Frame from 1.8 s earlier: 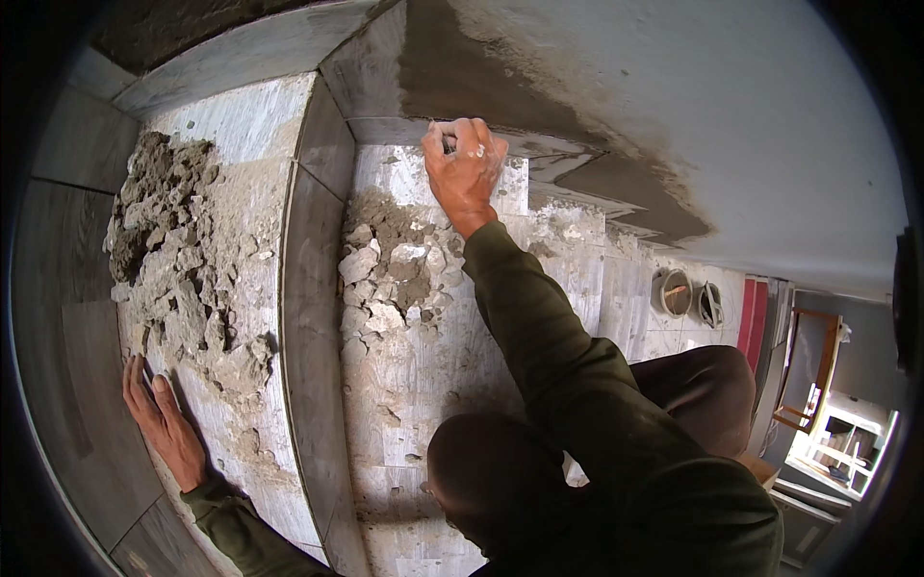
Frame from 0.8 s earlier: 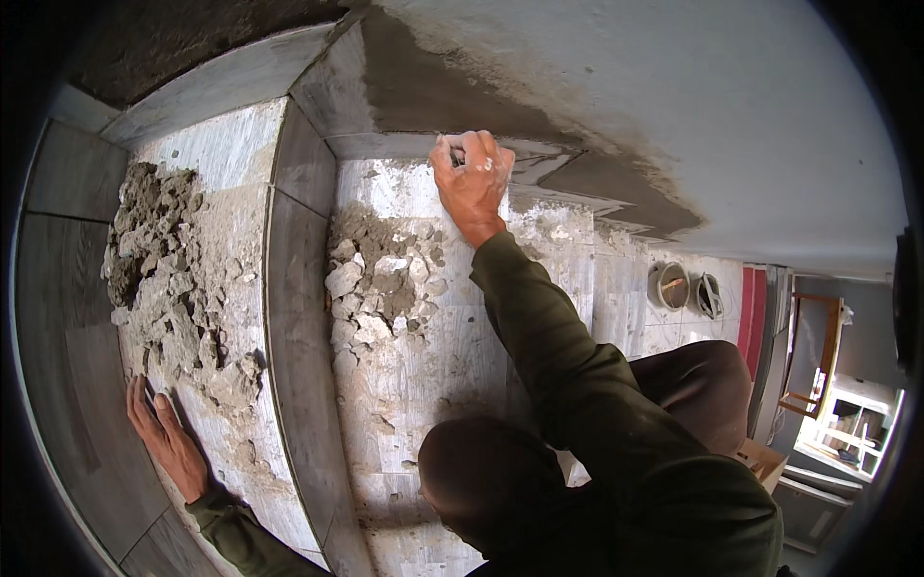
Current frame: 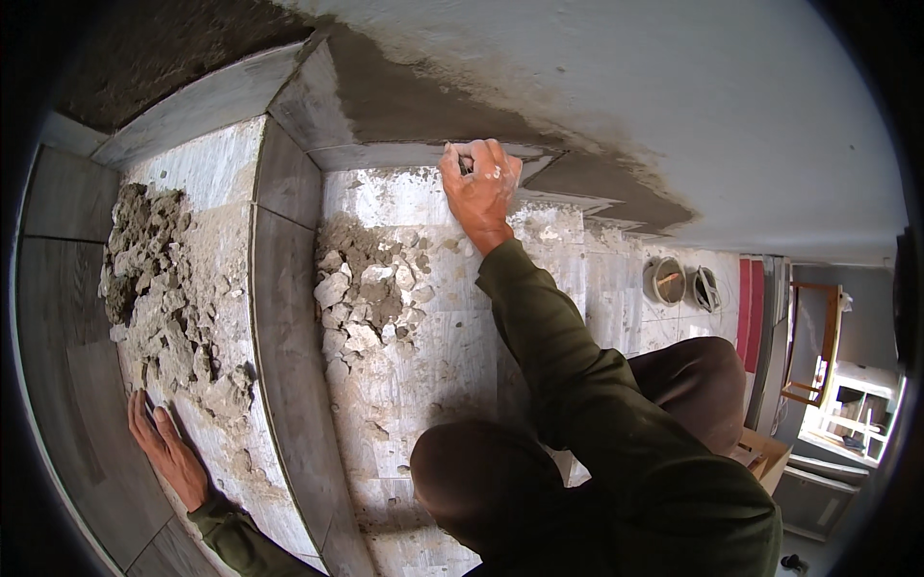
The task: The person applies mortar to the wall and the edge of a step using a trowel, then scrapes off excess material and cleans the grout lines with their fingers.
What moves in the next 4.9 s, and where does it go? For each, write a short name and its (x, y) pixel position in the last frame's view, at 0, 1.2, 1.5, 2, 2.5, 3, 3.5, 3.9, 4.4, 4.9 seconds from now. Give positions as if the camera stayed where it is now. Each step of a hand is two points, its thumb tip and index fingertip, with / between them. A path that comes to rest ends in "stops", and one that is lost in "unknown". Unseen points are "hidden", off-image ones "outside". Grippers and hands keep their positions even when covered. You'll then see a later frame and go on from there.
small thin scraping tool: (448, 143) (480, 145) (492, 146) (508, 147) (513, 146) (517, 146) (519, 148) (518, 155) (519, 154) (531, 150)
right hand: (450, 150)/(458, 158) (482, 152)/(491, 160) (494, 153)/(502, 162) (509, 154)/(517, 162) (515, 154)/(523, 163) (520, 153)/(526, 162) (521, 154)/(527, 162) (522, 160)/(527, 166) (520, 163)/(525, 165) (534, 158)/(539, 162)

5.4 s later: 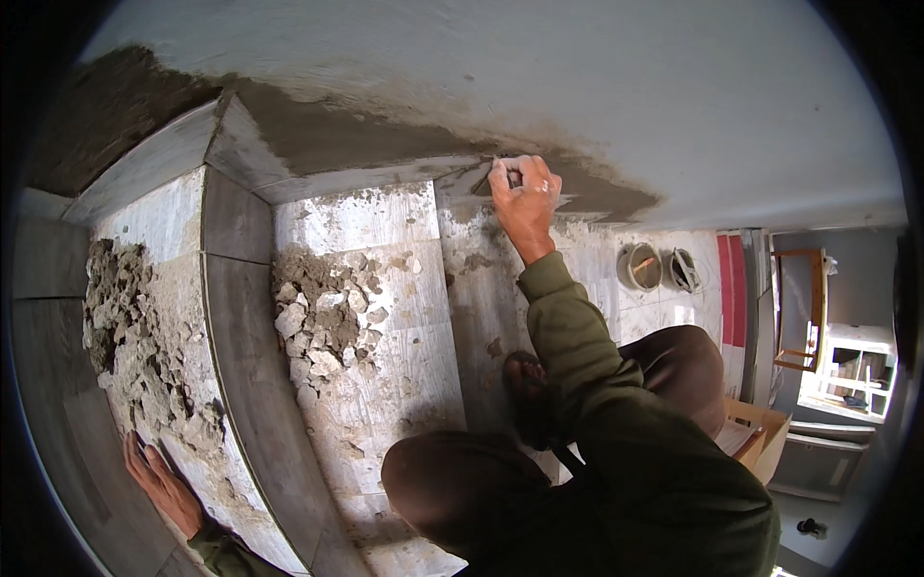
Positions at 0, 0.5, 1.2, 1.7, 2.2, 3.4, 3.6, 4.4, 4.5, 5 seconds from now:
small thin scraping tool: (497, 159) (457, 161) (489, 165) (464, 158) (451, 155) (492, 161) (503, 181) (309, 186) stops
right hand: (498, 169)/(504, 171) (458, 169)/(465, 170) (493, 169)/(500, 170) (467, 163)/(476, 163) (450, 160)/(459, 158) (496, 172)/(500, 171) (507, 190)/(508, 189) (308, 184)/(309, 189) stops

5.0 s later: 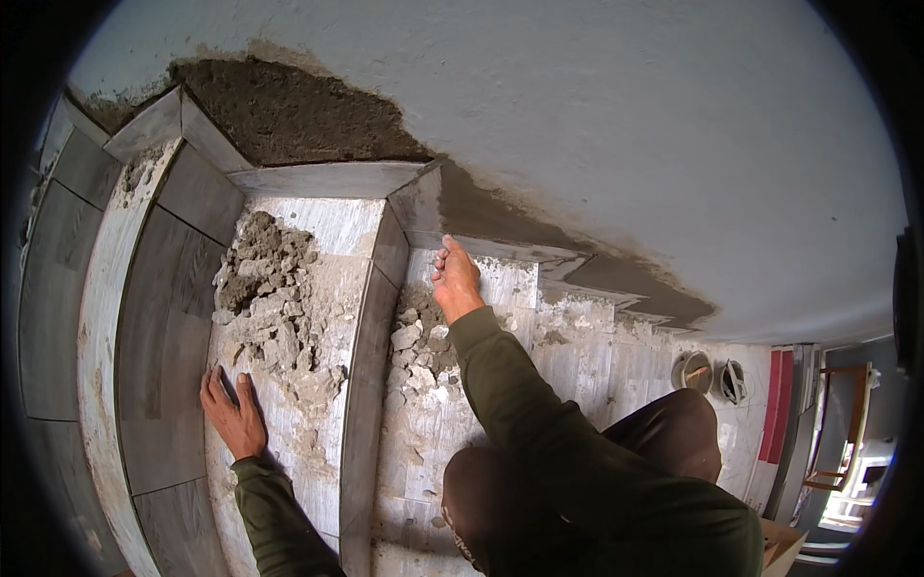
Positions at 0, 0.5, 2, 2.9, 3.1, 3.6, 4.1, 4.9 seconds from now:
small thin scraping tool: (445, 237) (442, 235) (456, 250) (458, 253) (459, 252) (460, 251) (459, 249) (460, 244)
left hand: (239, 378)/(217, 368) (239, 378)/(217, 369) (244, 388)/(219, 374) (248, 393)/(222, 377) stops
right hand: (445, 236)/(443, 242) (445, 234)/(443, 239) (456, 253)/(456, 254) (460, 250)/(461, 256) (461, 249)/(461, 255) (463, 248)/(459, 252) stops

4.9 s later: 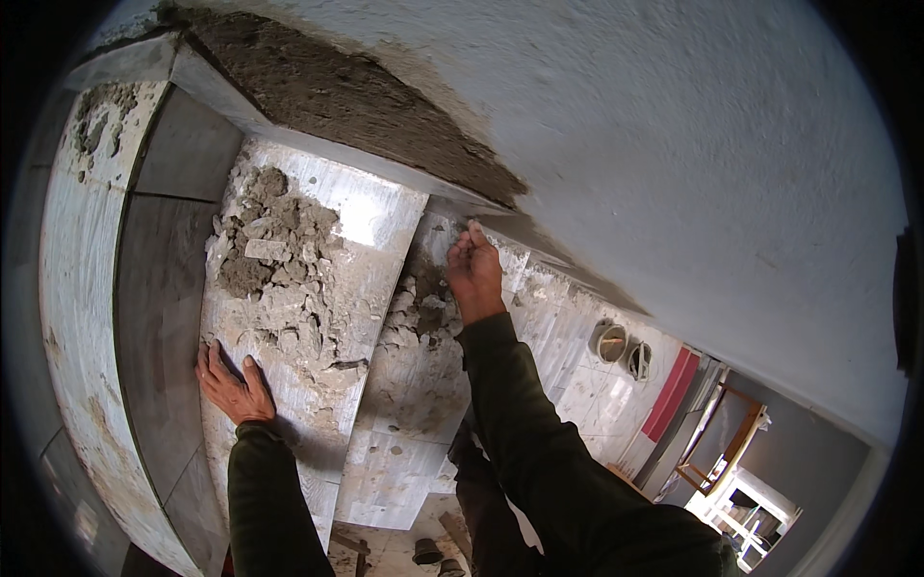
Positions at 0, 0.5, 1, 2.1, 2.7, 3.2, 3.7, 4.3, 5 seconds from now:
small thin scraping tool: (471, 221) (474, 220) (477, 222) (486, 222) (488, 222) (493, 222) (496, 223) (503, 223) (511, 225)
right hand: (476, 223)/(472, 224) (480, 223)/(476, 224) (484, 224)/(479, 228) (494, 224)/(486, 225) (498, 224)/(491, 224) (503, 224)/(495, 226) (507, 225)/(499, 224) (513, 225)/(504, 224) (522, 225)/(512, 225)

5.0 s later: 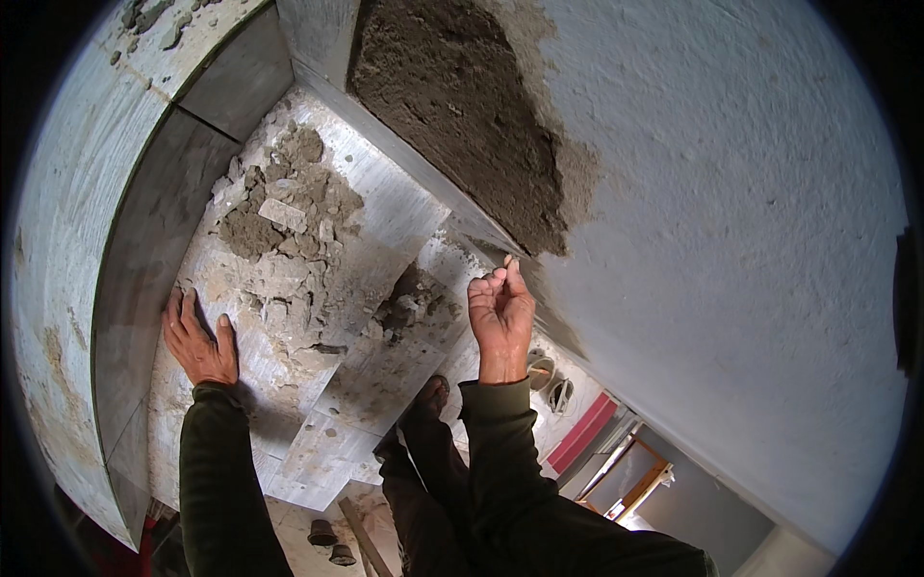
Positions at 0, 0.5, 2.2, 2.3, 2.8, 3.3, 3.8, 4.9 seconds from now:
small thin scraping tool: (510, 258) (514, 261) (465, 251) (464, 248) (464, 243) (468, 243) (477, 246) (489, 251)
right hand: (519, 262)/(511, 259) (524, 264)/(516, 262) (466, 250)/(464, 246) (465, 249)/(464, 245) (466, 244)/(465, 241) (473, 245)/(470, 242) (480, 248)/(478, 251) (495, 254)/(491, 254)

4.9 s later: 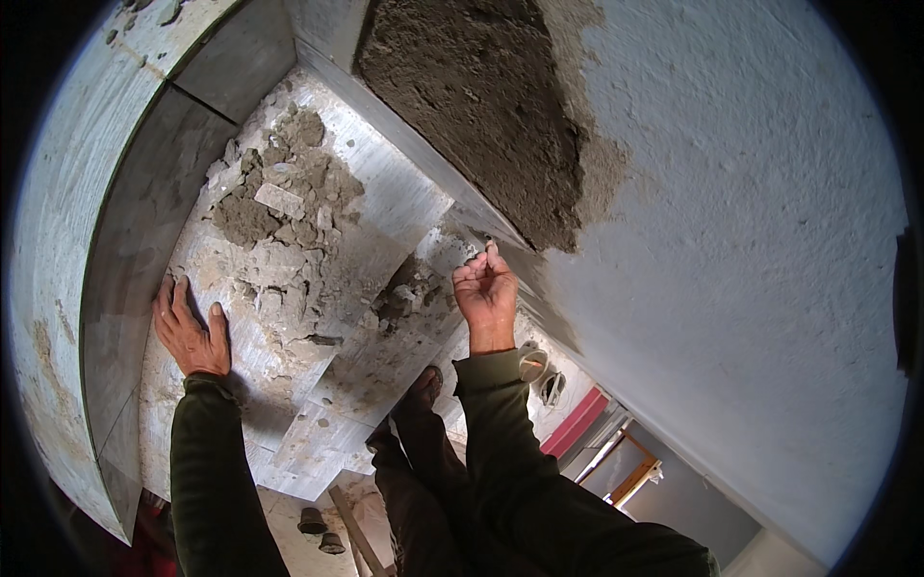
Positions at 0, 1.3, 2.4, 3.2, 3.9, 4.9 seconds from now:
small thin scraping tool: (489, 242) (504, 249) (520, 257) (531, 261) stops
right hand: (496, 246)/(492, 246) (510, 254)/(507, 250) (527, 261)/(522, 256) (539, 268)/(532, 262) (543, 269)/(540, 262) (533, 268)/(533, 270)

